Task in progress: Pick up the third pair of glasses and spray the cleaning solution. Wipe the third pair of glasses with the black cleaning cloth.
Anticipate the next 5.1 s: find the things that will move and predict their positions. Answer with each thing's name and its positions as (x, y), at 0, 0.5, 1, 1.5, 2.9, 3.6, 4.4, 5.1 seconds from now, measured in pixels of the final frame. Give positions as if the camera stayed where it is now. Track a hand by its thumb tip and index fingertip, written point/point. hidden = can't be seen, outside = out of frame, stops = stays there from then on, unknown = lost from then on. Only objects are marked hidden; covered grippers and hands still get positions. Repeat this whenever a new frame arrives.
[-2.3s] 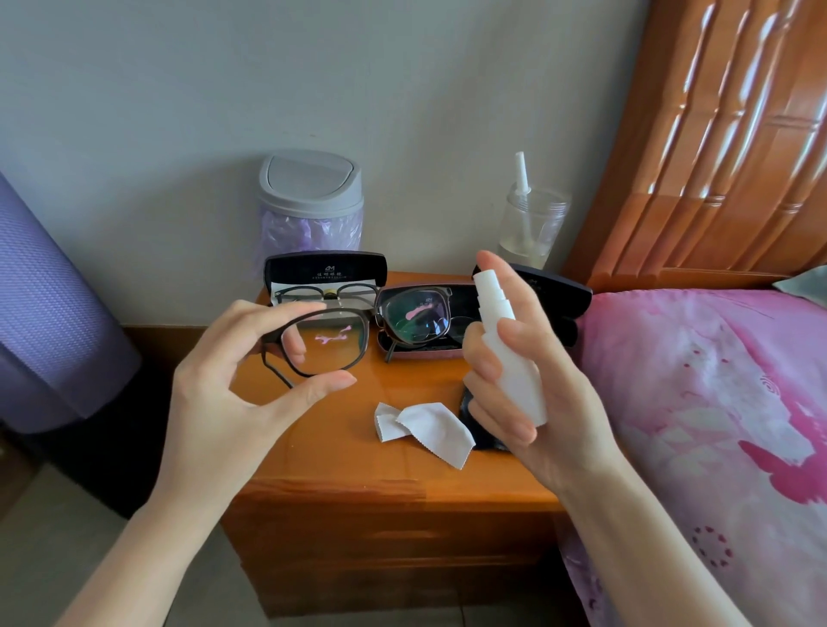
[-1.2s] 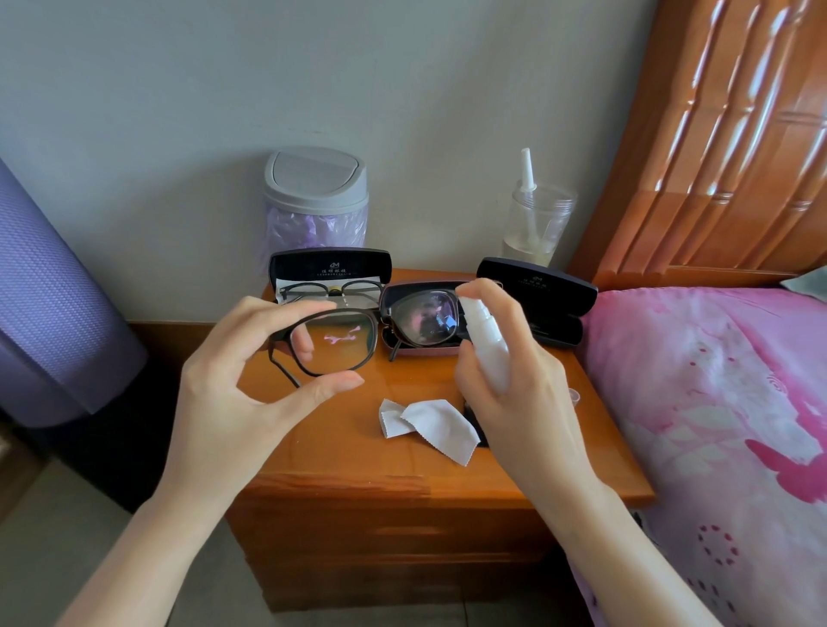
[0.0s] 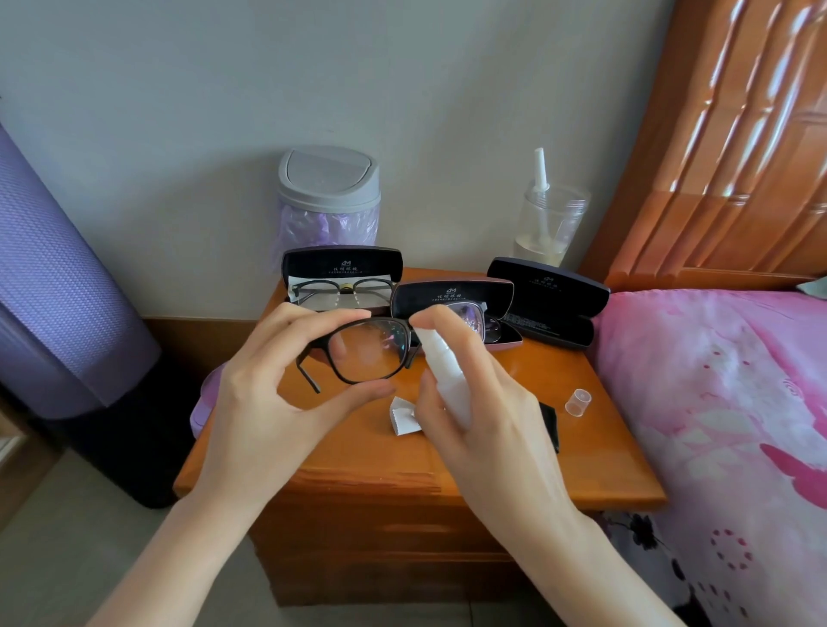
black-framed glasses: (406, 335) (409, 333) (397, 326) (396, 324) (404, 331) (437, 355) (420, 376) (396, 382)
white spray bottle: (446, 372) (576, 316) (591, 344) (585, 349) stops
black cleaning cloth: (548, 425) (548, 425) (548, 425) (548, 425) (479, 366) (479, 347) (431, 333) (408, 309)
left hand: (395, 380)/(367, 309) (390, 377)/(363, 313) (377, 377)/(353, 310) (371, 370)/(345, 307) (384, 375)/(357, 312) (433, 425)/(407, 359) (396, 346)/(423, 326) (406, 359)/(395, 308)
right hand: (422, 381)/(406, 311) (548, 308)/(575, 237) (592, 332)/(594, 306) (576, 323)/(601, 274) (500, 325)/(464, 327) (477, 325)/(488, 301) (449, 313)/(443, 270) (413, 291)/(407, 269)

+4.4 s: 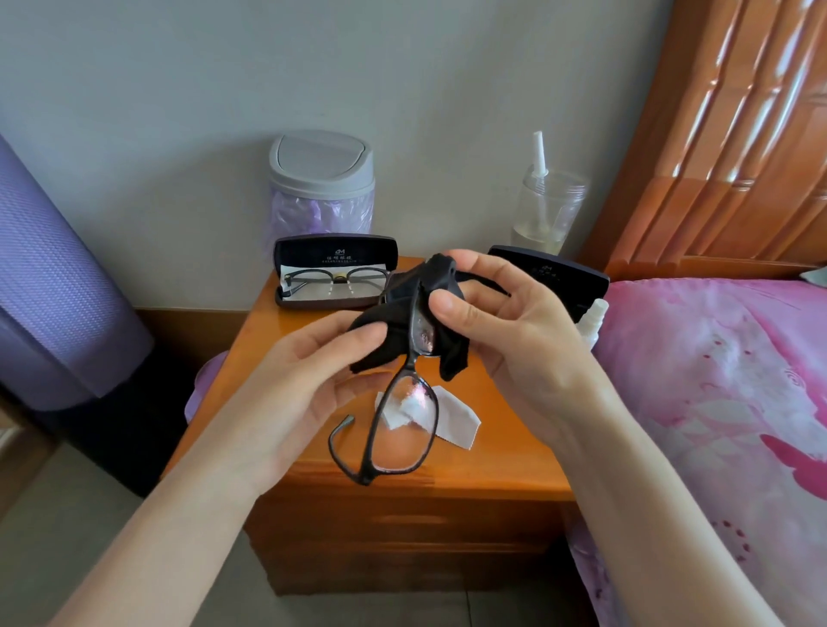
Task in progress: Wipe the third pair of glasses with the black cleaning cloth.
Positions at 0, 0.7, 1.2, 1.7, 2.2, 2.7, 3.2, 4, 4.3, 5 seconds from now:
black-framed glasses: (411, 366) (383, 371) (383, 384) (401, 367) (399, 381) (413, 387) (391, 375) (411, 392) (413, 393) (403, 373)
black cleaning cloth: (416, 318) (384, 289) (408, 310) (413, 317) (422, 331) (413, 330) (383, 320) (417, 346) (410, 340) (412, 339)
left hand: (385, 335)/(414, 314) (393, 347)/(383, 295) (399, 350)/(418, 319) (396, 346)/(400, 308) (400, 348)/(429, 314) (418, 367)/(423, 324) (384, 338)/(385, 310) (412, 370)/(424, 326) (414, 365)/(415, 328) (388, 347)/(403, 311)
right hand: (440, 299)/(435, 256) (400, 275)/(397, 254) (391, 327)/(395, 313) (435, 292)/(399, 301) (399, 346)/(398, 309) (413, 275)/(402, 308) (417, 303)/(383, 310) (399, 314)/(410, 313) (430, 273)/(419, 326) (396, 357)/(404, 325)

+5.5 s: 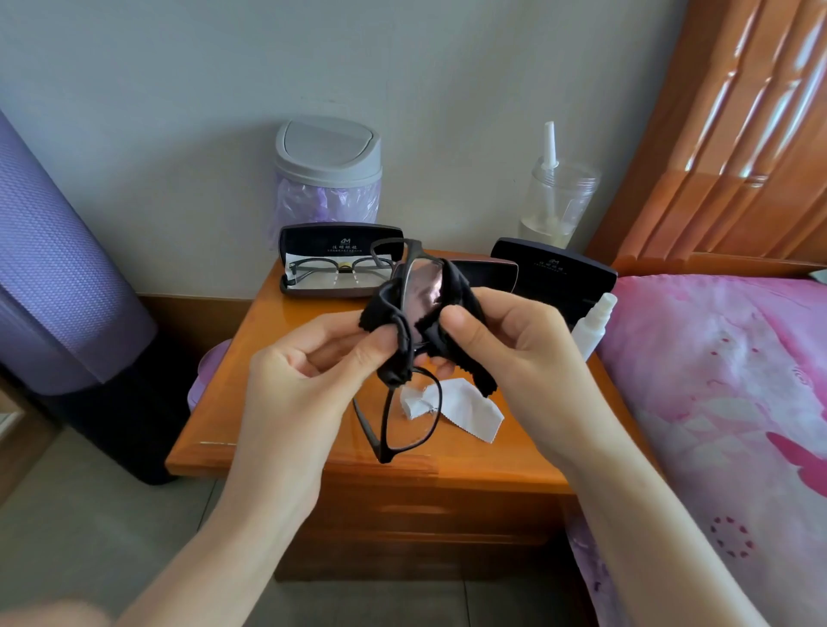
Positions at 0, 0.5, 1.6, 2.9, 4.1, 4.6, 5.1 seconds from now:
black-framed glasses: (411, 356) (430, 353) (383, 317) (395, 320) (380, 317) (355, 307) (383, 319)
black cleaning cloth: (433, 326) (427, 325) (433, 360) (411, 385) (394, 394) (385, 380) (397, 393)
left hand: (395, 334)/(403, 316) (352, 316)/(363, 282) (382, 313)/(385, 305) (381, 337)/(415, 316) (367, 330)/(405, 316) (343, 315)/(383, 300) (372, 338)/(410, 321)
right hand: (440, 316)/(423, 324) (461, 288)/(433, 304) (431, 339)/(443, 393) (393, 366)/(405, 364) (377, 371)/(380, 364) (370, 390)/(366, 357) (390, 361)/(382, 358)

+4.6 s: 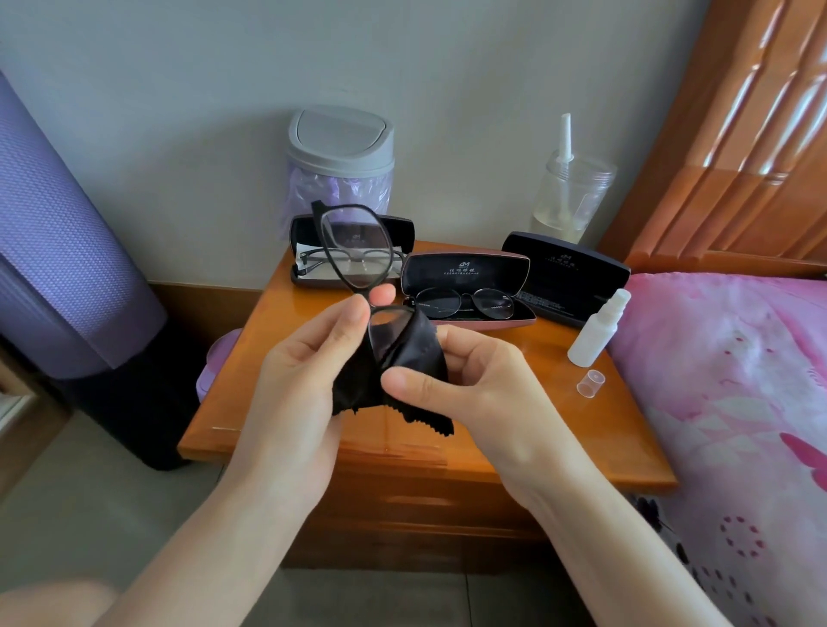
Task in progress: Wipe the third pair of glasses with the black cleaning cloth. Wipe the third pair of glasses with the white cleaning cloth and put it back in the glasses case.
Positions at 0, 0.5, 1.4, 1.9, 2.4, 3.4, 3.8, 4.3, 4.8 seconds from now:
black-framed glasses: (371, 295) (398, 308) (357, 293) (373, 302) (425, 346) (367, 306) (372, 309) (378, 313) (391, 316)
black cleaning cloth: (401, 368) (412, 382) (384, 369) (410, 363) (468, 348) (539, 414) stops
white cleaning cloth: (481, 410) (481, 410) (481, 410) (481, 410) (481, 410) (481, 410) (464, 392) (460, 400) (426, 363)
left hand: (359, 303)/(399, 289) (388, 327)/(426, 311) (342, 296)/(386, 282) (354, 309)/(399, 308) (412, 340)/(432, 343) (352, 302)/(390, 302) (357, 307)/(392, 307) (364, 312)/(399, 311) (383, 321)/(417, 315)
right hand: (385, 378)/(380, 346) (405, 350)/(396, 348) (378, 391)/(374, 366) (434, 343)/(411, 336) (446, 327)/(440, 319) (490, 360)/(498, 337) (458, 376)/(461, 370) (456, 368)/(458, 374) (468, 314)/(445, 325)

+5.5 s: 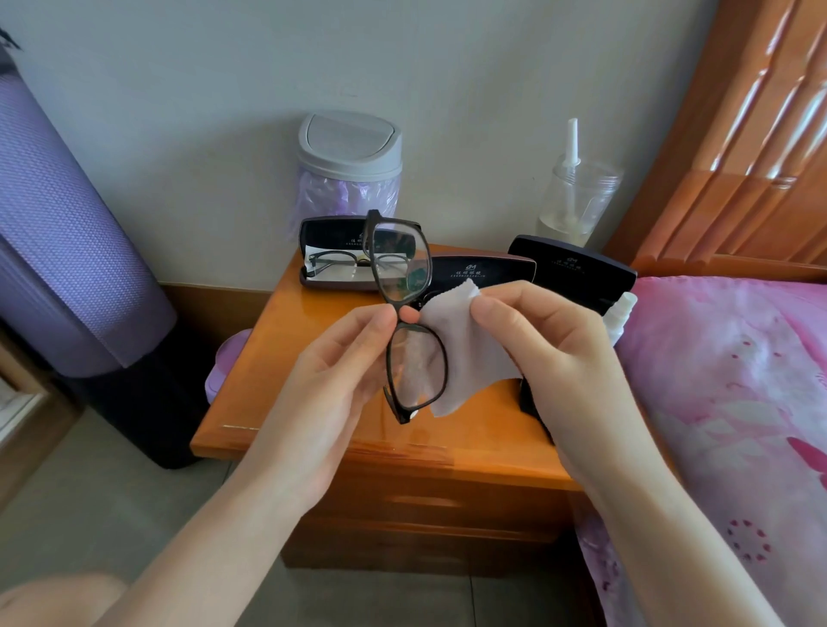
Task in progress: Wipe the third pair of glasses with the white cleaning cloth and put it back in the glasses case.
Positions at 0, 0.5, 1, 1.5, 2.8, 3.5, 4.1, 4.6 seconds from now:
black-framed glasses: (403, 313) (400, 304) (411, 315) (407, 310) (368, 297) (394, 309) (349, 293) (405, 315)
white cleaning cloth: (457, 346) (413, 370) (428, 377) (429, 366) (395, 385) (425, 370) (394, 386) (410, 389)
left hand: (386, 319)/(426, 319) (385, 328)/(424, 318) (401, 327)/(435, 326) (403, 328)/(436, 313) (354, 303)/(397, 297) (386, 320)/(414, 309) (331, 298)/(362, 283) (387, 331)/(417, 320)
right hand: (474, 305)/(451, 318) (432, 327)/(408, 346) (403, 372)/(395, 371) (435, 333)/(399, 344) (379, 375)/(369, 387) (433, 337)/(401, 343) (387, 372)/(368, 390) (395, 363)/(380, 370)

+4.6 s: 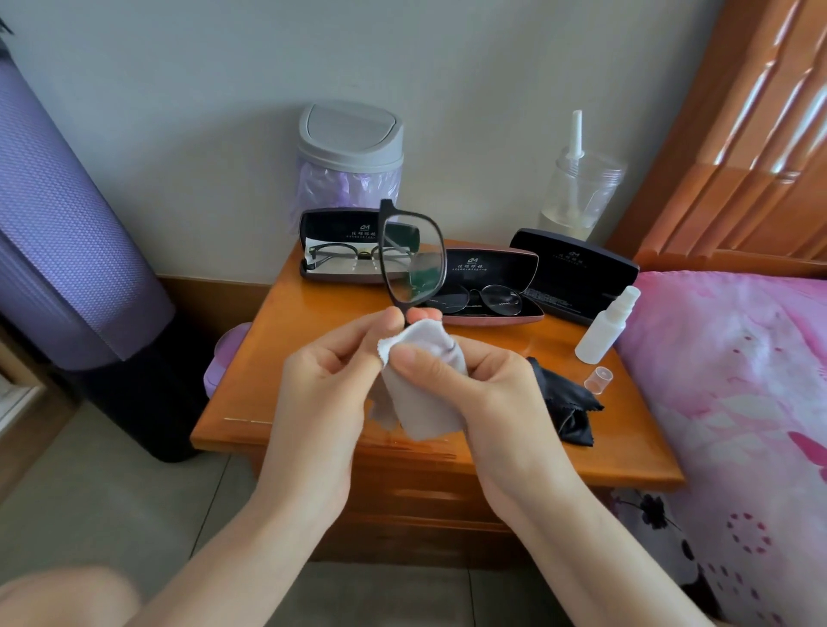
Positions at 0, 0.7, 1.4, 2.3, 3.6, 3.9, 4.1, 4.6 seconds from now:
black-framed glasses: (410, 306) (363, 290) (412, 309) (411, 314) (356, 292) (374, 300) (378, 303) (385, 308)
white cleaning cloth: (420, 379) (407, 383) (428, 376) (424, 376) (383, 392) (401, 377) (416, 373) (405, 380)
left hand: (391, 323)/(422, 312) (348, 292)/(387, 287) (399, 321)/(428, 311) (399, 330)/(422, 309) (353, 301)/(395, 302) (372, 315)/(410, 306) unknown
right hand: (399, 355)/(383, 363) (375, 377)/(368, 389) (416, 347)/(388, 347) (417, 347)/(386, 345) (371, 370)/(358, 379) (409, 346)/(381, 354) (415, 340)/(386, 347) (384, 369)/(377, 379)

